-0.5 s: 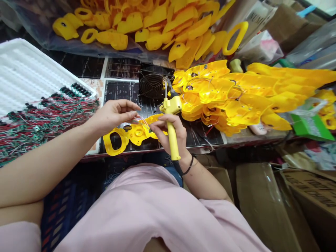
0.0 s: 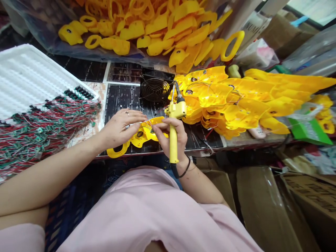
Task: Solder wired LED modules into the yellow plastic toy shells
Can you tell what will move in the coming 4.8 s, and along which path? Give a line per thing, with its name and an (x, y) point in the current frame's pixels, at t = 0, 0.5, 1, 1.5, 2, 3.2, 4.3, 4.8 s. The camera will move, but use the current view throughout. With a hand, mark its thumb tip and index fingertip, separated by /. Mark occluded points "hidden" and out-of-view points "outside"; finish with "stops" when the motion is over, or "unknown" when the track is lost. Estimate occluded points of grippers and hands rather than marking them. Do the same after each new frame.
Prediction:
yellow soldering gun: (176, 111) (176, 112) (180, 110) (181, 112) (185, 121) (186, 117) (193, 141) (185, 143)
yellow plastic toy shell: (141, 134) (141, 134) (143, 133) (143, 136) (145, 135) (146, 136) (147, 131) (148, 131)
wired LED module: (146, 122) (147, 119) (148, 114) (154, 122) (145, 132) (158, 132) (156, 124) (158, 124)
left hand: (142, 125)/(149, 124) (149, 116)/(146, 116) (149, 116)/(147, 107) (165, 121)/(157, 123) (162, 123)/(151, 125) (164, 131)/(153, 130) (153, 125)/(156, 128) (155, 125)/(157, 128)
right hand: (153, 129)/(161, 123) (154, 130)/(158, 126) (158, 125)/(162, 123) (157, 127)/(163, 124) (161, 136)/(167, 134) (162, 135)/(168, 131) (193, 151)/(203, 140) (185, 151)/(191, 151)

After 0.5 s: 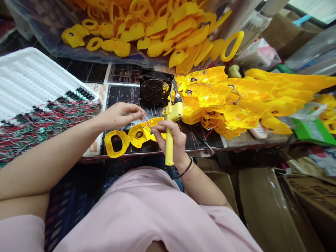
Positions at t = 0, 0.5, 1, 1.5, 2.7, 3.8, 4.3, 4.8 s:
yellow soldering gun: (174, 112) (178, 110) (179, 112) (183, 121) (184, 117) (191, 141) (183, 143) (178, 141)
yellow plastic toy shell: (139, 134) (141, 132) (141, 136) (143, 135) (144, 136) (146, 131) stops
wired LED module: (146, 119) (146, 114) (152, 122) (143, 132) (156, 132) (156, 124) stops
left hand: (147, 116)/(145, 116) (148, 116)/(146, 107) (162, 121)/(156, 123) (160, 122)/(150, 125) (162, 131)/(151, 130) (152, 125)/(155, 128) stops
right hand: (153, 130)/(156, 126) (156, 125)/(160, 122) (156, 127)/(161, 124) (159, 135)/(164, 133) (160, 135)/(166, 130) (191, 151)/(200, 139) (183, 150)/(189, 150) (178, 149)/(182, 152)

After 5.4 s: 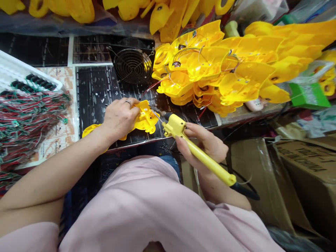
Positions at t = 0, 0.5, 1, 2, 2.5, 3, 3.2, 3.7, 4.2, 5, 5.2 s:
yellow soldering gun: (175, 127) (179, 126) (172, 130) (165, 131) (190, 119) (178, 114) outside outside (166, 96) (181, 96) (180, 97)
yellow plastic toy shell: (130, 121) (129, 122) (129, 121) (130, 122) (129, 121) (135, 116) (197, 59) (192, 46) stops
yellow plastic toy shell: (66, 7) (66, 7) (66, 7) (66, 7) (66, 7) (66, 7) (66, 7) (66, 7) (60, 12) (98, 27) (124, 119)
wired LED module: (140, 112) (139, 113) (138, 114) (137, 115) (136, 114) (142, 113) (211, 51) hidden hidden hidden hidden
left hand: (138, 114)/(140, 118) (138, 111)/(137, 115) (133, 114)/(135, 118) (132, 114)/(134, 117) (131, 115)/(134, 118) (121, 106)/(123, 96) (97, 101)/(104, 96) (90, 117)/(101, 119) (57, 21)/(52, 25) (82, 58)/(94, 53) (137, 134)/(145, 130)
right hand: (177, 135)/(183, 127) (179, 134)/(187, 121) (173, 139)/(178, 133) (163, 142)/(172, 144) (169, 146)/(186, 119) (160, 125)/(161, 124) (228, 80)/(253, 69) (249, 49)/(282, 26) (150, 108)/(145, 105) (155, 111)/(157, 111) (152, 122)/(158, 115)

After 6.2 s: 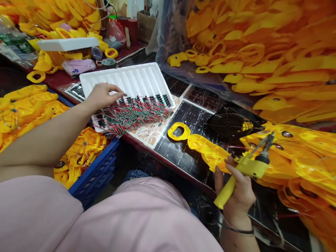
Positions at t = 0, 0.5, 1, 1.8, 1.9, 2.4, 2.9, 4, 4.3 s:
yellow soldering gun: (251, 167) (254, 161) (257, 150) (282, 159) (283, 161) (285, 158) (263, 154) (284, 186) (297, 193)
yellow plastic toy shell: (202, 146) (202, 144) (216, 143) (217, 143) (217, 143) (217, 143) (217, 143) (209, 143) (206, 143)
wired LED module: (124, 96) (155, 66) (215, 145) (213, 145) (212, 146) (219, 155) (225, 150) (214, 145) (218, 150)
left hand: (128, 95)/(121, 96) (169, 61)/(160, 68) (217, 147)/(215, 142) (212, 146)/(213, 137) (214, 147)/(208, 139) (219, 158)/(210, 155) (232, 152)/(221, 149) (214, 144)/(212, 144) (217, 147)/(214, 151)
right hand: (214, 165)/(225, 163) (216, 162)/(224, 158) (222, 158)/(231, 156) (233, 156)/(238, 154) (233, 157)/(240, 156) (237, 157)/(257, 159) (226, 156)/(240, 156) (246, 183)/(251, 184) (259, 202)/(294, 191)

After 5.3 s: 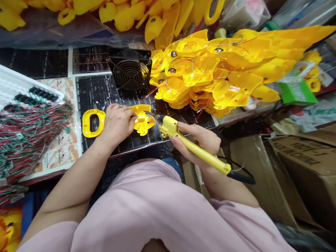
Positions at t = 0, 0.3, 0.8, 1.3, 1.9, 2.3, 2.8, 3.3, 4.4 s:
yellow soldering gun: (170, 127) (161, 130) (171, 126) (168, 125) (173, 125) (171, 125) (159, 130) (166, 127) (171, 127)
right hand: (169, 136)/(174, 126) (160, 140)/(167, 141) (167, 136)/(175, 139) (169, 133)/(176, 120) (173, 134)/(181, 118) (170, 134)/(177, 118) (159, 138)/(165, 140) (165, 136)/(171, 140) (170, 135)/(179, 118)

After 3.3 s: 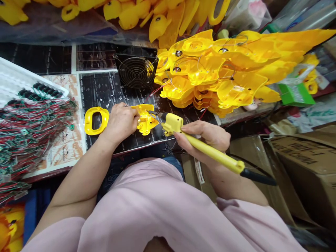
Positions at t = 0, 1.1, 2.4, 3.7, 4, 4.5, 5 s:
yellow soldering gun: (173, 124) (178, 124) (191, 127) (301, 173) (301, 167) (248, 151) (169, 121)
yellow plastic toy shell: (128, 119) (126, 118) (121, 118) (127, 97) (195, 20) (222, 36) (195, 48)
wired LED module: (140, 117) (141, 116) (140, 116) (144, 103) hidden hidden hidden
left hand: (136, 117)/(135, 120) (138, 113)/(142, 116) (140, 113)/(140, 115) (135, 118)/(128, 93) (214, 42)/(203, 8) (234, 27)/(225, 8) (37, 154)/(39, 113)
right hand: (172, 133)/(179, 137) (177, 132)/(187, 115) (186, 136)/(196, 132) (326, 183)/(308, 181) (328, 177)/(303, 172) (269, 156)/(250, 154) (186, 126)/(171, 124)

